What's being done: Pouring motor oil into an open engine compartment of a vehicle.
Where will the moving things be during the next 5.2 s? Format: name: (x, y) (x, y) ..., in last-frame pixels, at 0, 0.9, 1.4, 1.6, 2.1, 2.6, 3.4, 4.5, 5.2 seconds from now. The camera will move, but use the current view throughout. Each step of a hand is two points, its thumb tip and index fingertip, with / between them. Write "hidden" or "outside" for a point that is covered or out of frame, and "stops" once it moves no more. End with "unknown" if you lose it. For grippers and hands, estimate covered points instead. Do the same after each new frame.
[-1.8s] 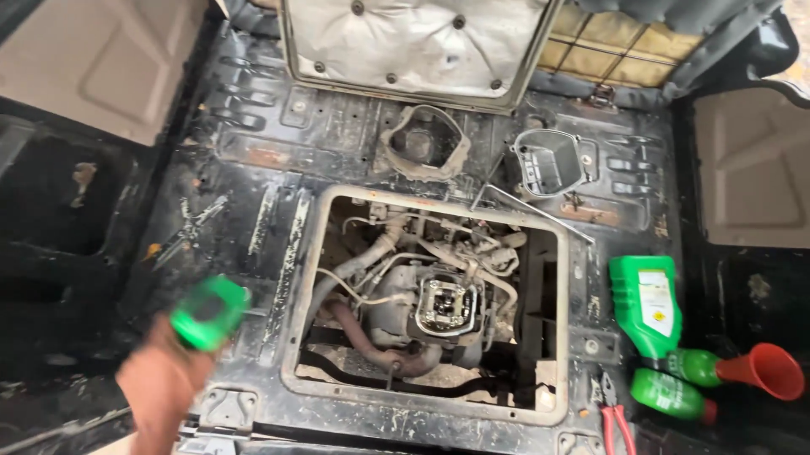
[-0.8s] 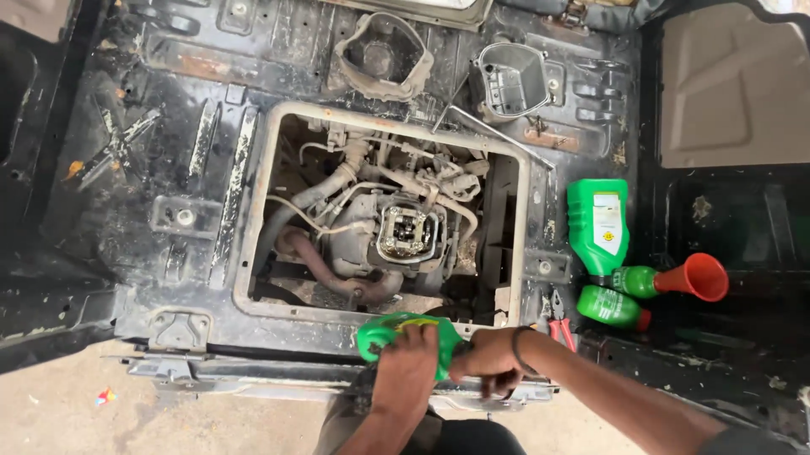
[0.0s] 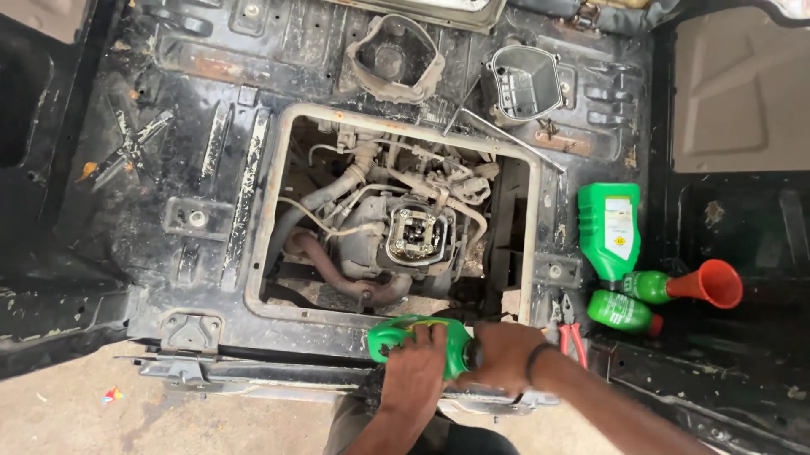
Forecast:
green motor oil bottle: (418, 345) (415, 338) (418, 336) (420, 334) (424, 338) (443, 348) (517, 291) (499, 252) (497, 253)
black bottle cap with white liner: (472, 354) (451, 344) (454, 342) (455, 337) (587, 287) (595, 276) stops
left hand: (441, 376)/(433, 337) (430, 369)/(416, 320) (431, 368)/(415, 326) (431, 369)/(416, 323) (427, 376)/(406, 322) (448, 379)/(418, 333) (437, 271)/(416, 269) (408, 275)/(401, 274) (406, 275)/(400, 279)
right hand: (456, 387)/(488, 361) (475, 375)/(443, 342) (450, 364)/(456, 316) (479, 371)/(452, 339) (572, 292)/(589, 292) (440, 403)/(487, 332) (499, 313)/(556, 251) (487, 279)/(514, 207) (485, 278)/(513, 210)

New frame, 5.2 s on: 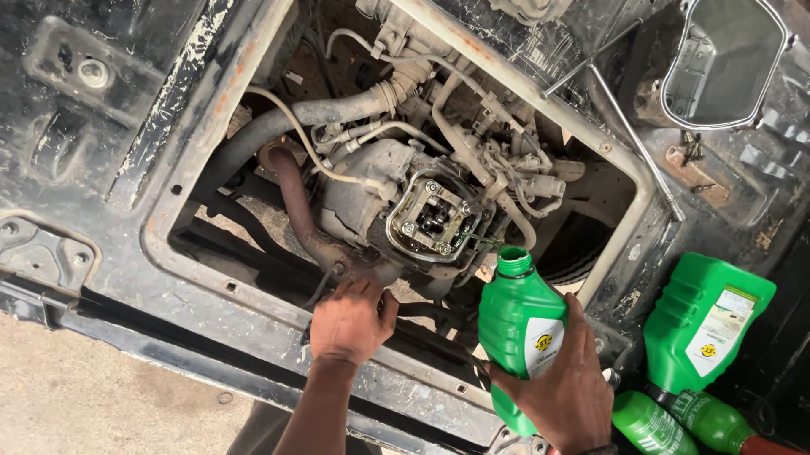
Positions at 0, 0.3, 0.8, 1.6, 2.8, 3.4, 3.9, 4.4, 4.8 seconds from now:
green motor oil bottle: (521, 339) (522, 338) (522, 342) (520, 358) (513, 367) (521, 366) stops
right hand: (488, 363)/(574, 291) (489, 362)/(576, 291) (488, 368)/(571, 293) (487, 387)/(573, 312) (480, 394)/(566, 321) (486, 393)/(577, 320) stops

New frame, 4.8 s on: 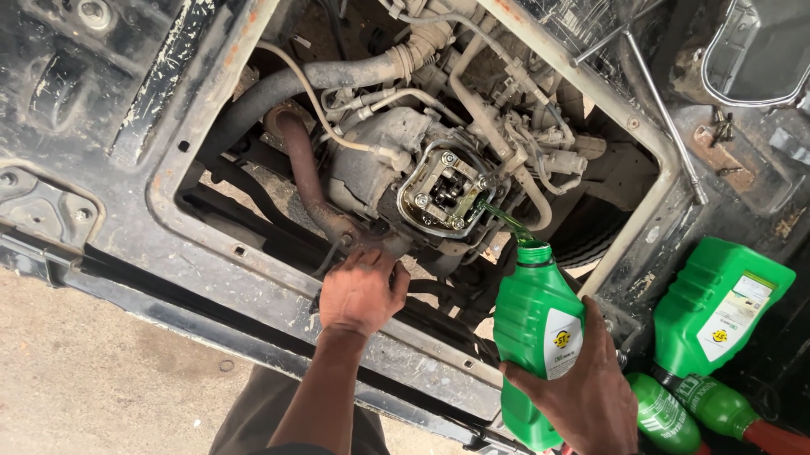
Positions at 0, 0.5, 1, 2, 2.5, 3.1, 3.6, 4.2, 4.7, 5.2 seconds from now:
green motor oil bottle: (539, 343) (540, 343) (538, 346) (528, 357) (527, 358) (530, 358) (534, 358) (540, 355) (541, 355) (550, 345)
right hand: (502, 367)/(598, 297) (505, 366)/(598, 297) (503, 370)/(598, 302) (493, 383)/(586, 313) (495, 385)/(585, 317) (500, 387)/(586, 315) (504, 389)/(592, 315) (510, 384)/(597, 313) (513, 381)/(600, 308) (520, 369)/(604, 288)

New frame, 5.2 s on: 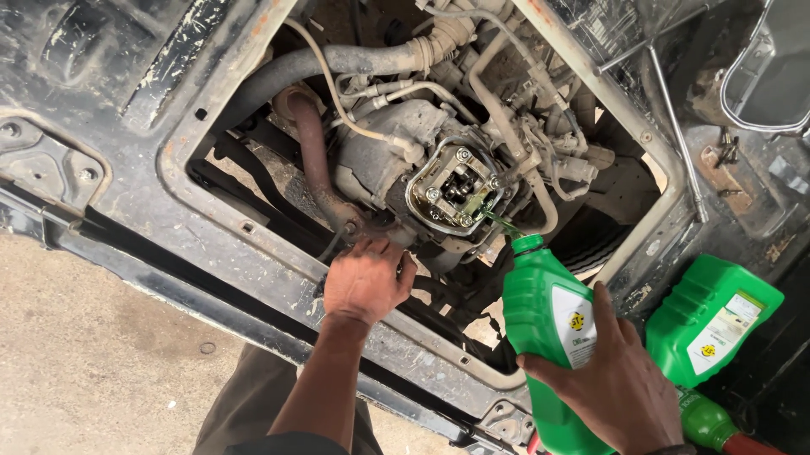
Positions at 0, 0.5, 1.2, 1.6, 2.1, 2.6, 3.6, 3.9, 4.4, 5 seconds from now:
green motor oil bottle: (554, 341) (566, 330) (577, 291) (569, 270) (575, 257) (571, 270) (575, 283) (581, 282) (603, 260) (613, 276)
right hand: (525, 363)/(609, 288) (535, 346)/(617, 273) (544, 320)/(610, 216) (535, 302)/(600, 189) (539, 285)/(597, 168) (539, 294)/(594, 180) (540, 316)/(589, 196) (559, 337)/(554, 250) (576, 293)/(622, 175) (624, 339)/(595, 327)

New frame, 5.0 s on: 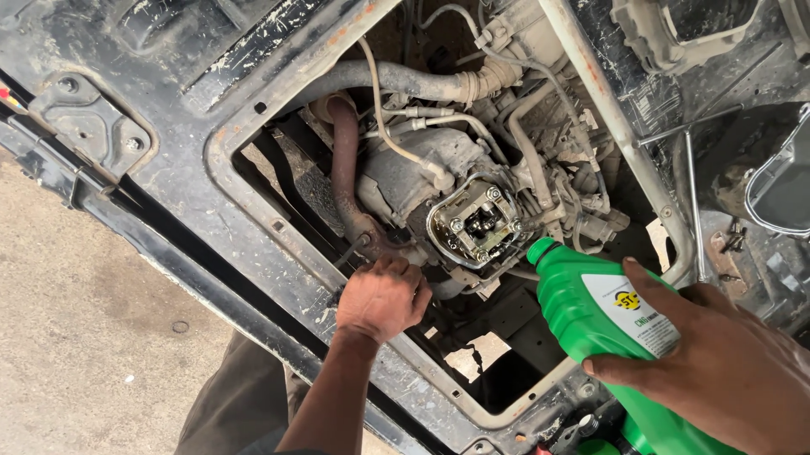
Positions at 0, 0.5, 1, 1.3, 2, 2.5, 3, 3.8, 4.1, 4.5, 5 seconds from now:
green motor oil bottle: (623, 344) (635, 328) (641, 305) (639, 291) (651, 301) (649, 299) (641, 301) (625, 298) (610, 308) (604, 343) (569, 348)
right hand: (626, 407)/(597, 389) (639, 382)/(595, 363) (621, 348)/(591, 326) (615, 336)/(596, 297) (623, 340)/(606, 302) (607, 307)/(668, 212) (616, 310)/(633, 229) (589, 313)/(638, 224) (573, 326)/(628, 236) (565, 362)/(612, 270) (532, 376)/(548, 295)

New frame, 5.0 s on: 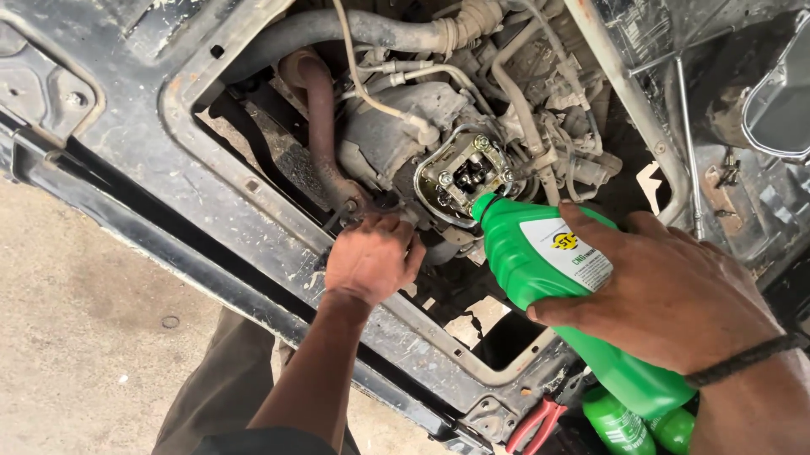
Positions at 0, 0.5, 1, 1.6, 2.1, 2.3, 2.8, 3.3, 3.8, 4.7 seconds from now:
green motor oil bottle: (573, 293) (569, 296) (567, 291) (571, 290) (580, 286) (586, 282) (590, 278) (581, 260) (597, 244) (596, 237)
right hand: (537, 325)/(548, 244) (575, 351)/(540, 339) (569, 346)/(539, 333) (567, 337)/(538, 327) (579, 332)/(545, 322) (593, 322)/(556, 317) (593, 323)/(555, 311) (591, 300)/(552, 305) (586, 287)/(580, 250) (557, 261)/(608, 149)

